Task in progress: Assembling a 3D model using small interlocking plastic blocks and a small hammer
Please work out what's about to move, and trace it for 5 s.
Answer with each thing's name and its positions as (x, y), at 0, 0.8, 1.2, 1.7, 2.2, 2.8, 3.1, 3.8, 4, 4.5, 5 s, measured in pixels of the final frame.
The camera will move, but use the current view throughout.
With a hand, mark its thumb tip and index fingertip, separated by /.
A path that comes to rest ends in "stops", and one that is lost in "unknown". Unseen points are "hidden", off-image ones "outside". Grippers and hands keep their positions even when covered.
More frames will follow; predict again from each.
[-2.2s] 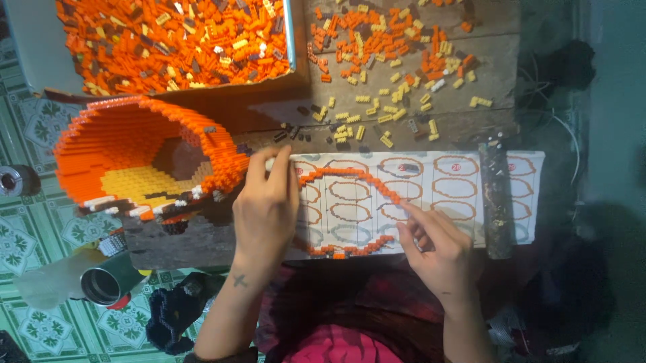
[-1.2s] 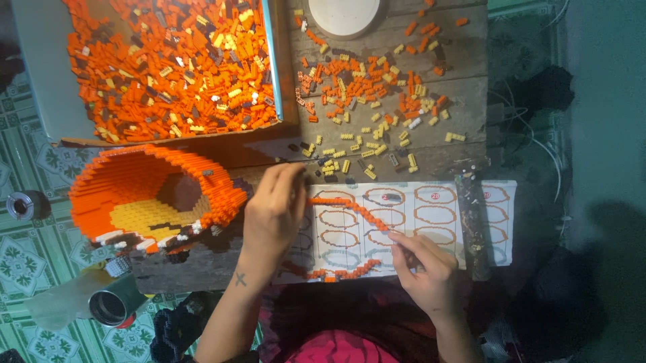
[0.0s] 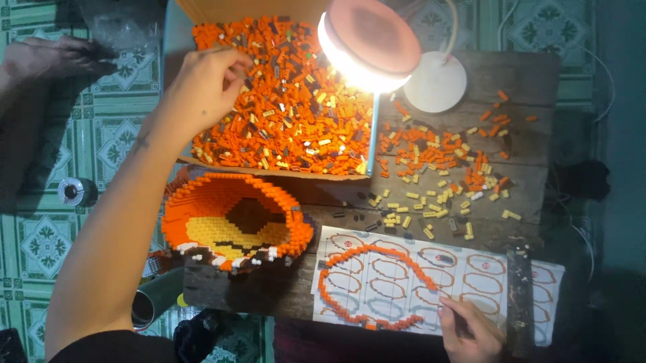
left hand: (237, 82)/(251, 67) (193, 104)/(213, 87) (217, 134)/(218, 133) (210, 123)/(213, 120) (208, 113)/(225, 99) (224, 109)/(227, 101) (232, 114)/(230, 103) (226, 107)/(232, 106) (220, 104)/(233, 99) (255, 86)/(252, 79) (234, 106)/(245, 90)

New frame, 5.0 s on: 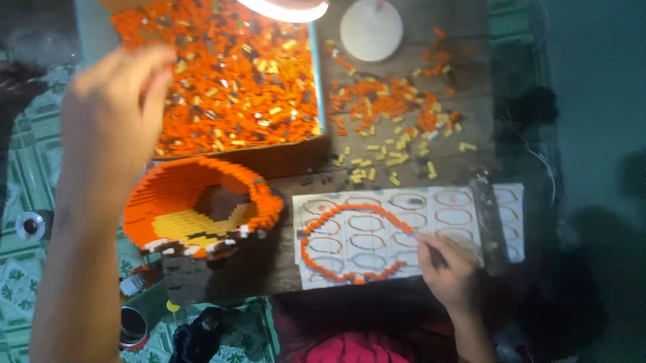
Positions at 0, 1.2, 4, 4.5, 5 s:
pink and white desk lamp: (288, 8) hidden (368, 50) hidden hidden
left hand: (165, 73)/(172, 53) (398, 246)/(394, 242) unknown
right hand: (422, 243)/(416, 238) (426, 230)/(426, 224) (403, 48)/(392, 47) (400, 52)/(393, 53) (420, 84)/(429, 93)

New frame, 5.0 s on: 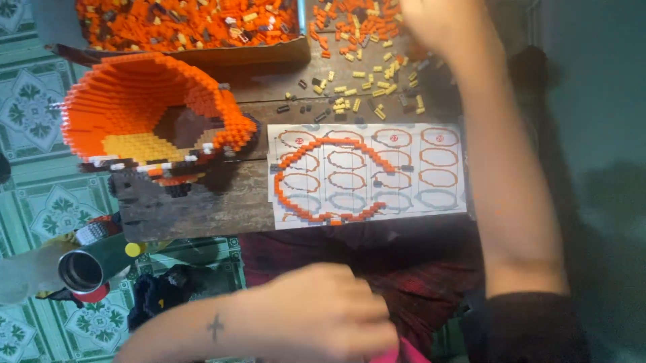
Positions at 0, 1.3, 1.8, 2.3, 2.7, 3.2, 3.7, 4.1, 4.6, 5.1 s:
small gray block: (408, 168) (399, 170) (397, 171) (385, 188) (381, 181) (387, 179) stops
left hand: (364, 334)/(372, 325) (350, 153)/(358, 149) (361, 166)/(364, 156) (381, 191)/(387, 182) (378, 177)/(389, 164) (377, 180)/(381, 172) (378, 184)/(382, 176) stops
right hand: outside/(422, 15) (398, 170)/(402, 168) (398, 172)/(402, 169) (385, 188)/(389, 185) (387, 184)/(387, 176) (392, 180)/(393, 176) (390, 183)/(392, 180) (389, 185)/(394, 182) (388, 187)/(394, 187) (384, 189)/(393, 185)

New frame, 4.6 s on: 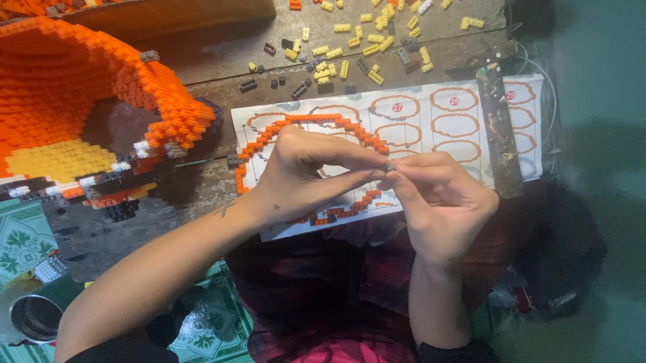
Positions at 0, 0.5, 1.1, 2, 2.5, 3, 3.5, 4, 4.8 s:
small gray block: (390, 169) (389, 164) (400, 158) (396, 156) (389, 154) (389, 152) stops
small gray block: (386, 171) (385, 166) (397, 159) (394, 158) (386, 156) (386, 154) (386, 154) (385, 153) hidden
left hand: (378, 176)/(384, 165) (378, 172)/(382, 164) (364, 147)/(353, 147) (348, 131)/(357, 127) (356, 160)/(380, 141) (355, 158)/(379, 142) (354, 155)/(378, 143) (358, 156)/(379, 143) (360, 157)/(379, 144)
right hand: (391, 172)/(399, 171) (385, 174)/(396, 168) (405, 160)/(404, 155) (402, 158)/(402, 153) (392, 160)/(392, 154) (392, 155)/(393, 150) (392, 154)/(393, 149) stops

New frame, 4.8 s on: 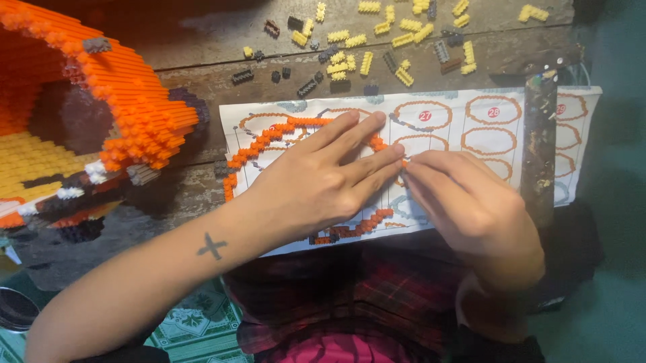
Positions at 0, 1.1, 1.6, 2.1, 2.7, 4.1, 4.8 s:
small hammer: (541, 139) (541, 139) (537, 133) (445, 215) (450, 215) (523, 146) hidden
left hand: (373, 175)/(398, 161) (375, 176)/(397, 158) (369, 179)/(397, 160) (368, 180)/(396, 162) (368, 183)/(396, 161) (358, 167)/(391, 155) (359, 175)/(387, 158)
right hand: (410, 179)/(412, 169) (402, 188)/(397, 181) (521, 161)/(560, 116) (454, 262)/(461, 217) (458, 260)/(465, 212) (512, 166)/(531, 145) (437, 104)/(435, 84)

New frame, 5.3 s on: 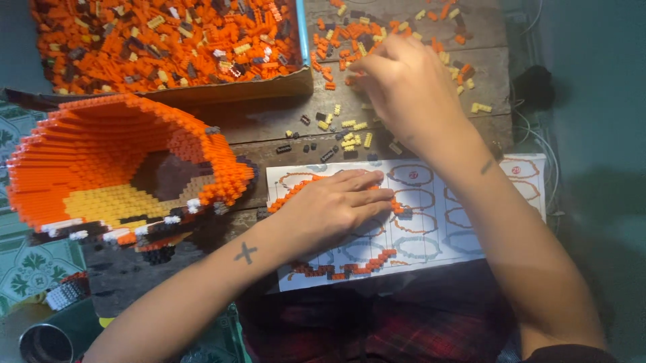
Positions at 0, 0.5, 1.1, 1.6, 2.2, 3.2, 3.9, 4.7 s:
left hand: (373, 216)/(391, 203) (373, 214)/(390, 204) (377, 215)/(388, 206) (379, 212)/(391, 204) (404, 241)/(408, 235) (214, 61)/(224, 42) (128, 31)/(137, 12) (148, 32)/(156, 7)
right hand: (356, 77)/(357, 68) (392, 65)/(383, 55) (465, 146)/(462, 134) (455, 145)/(451, 141) (392, 192)/(387, 186) (394, 195)/(389, 191) stops

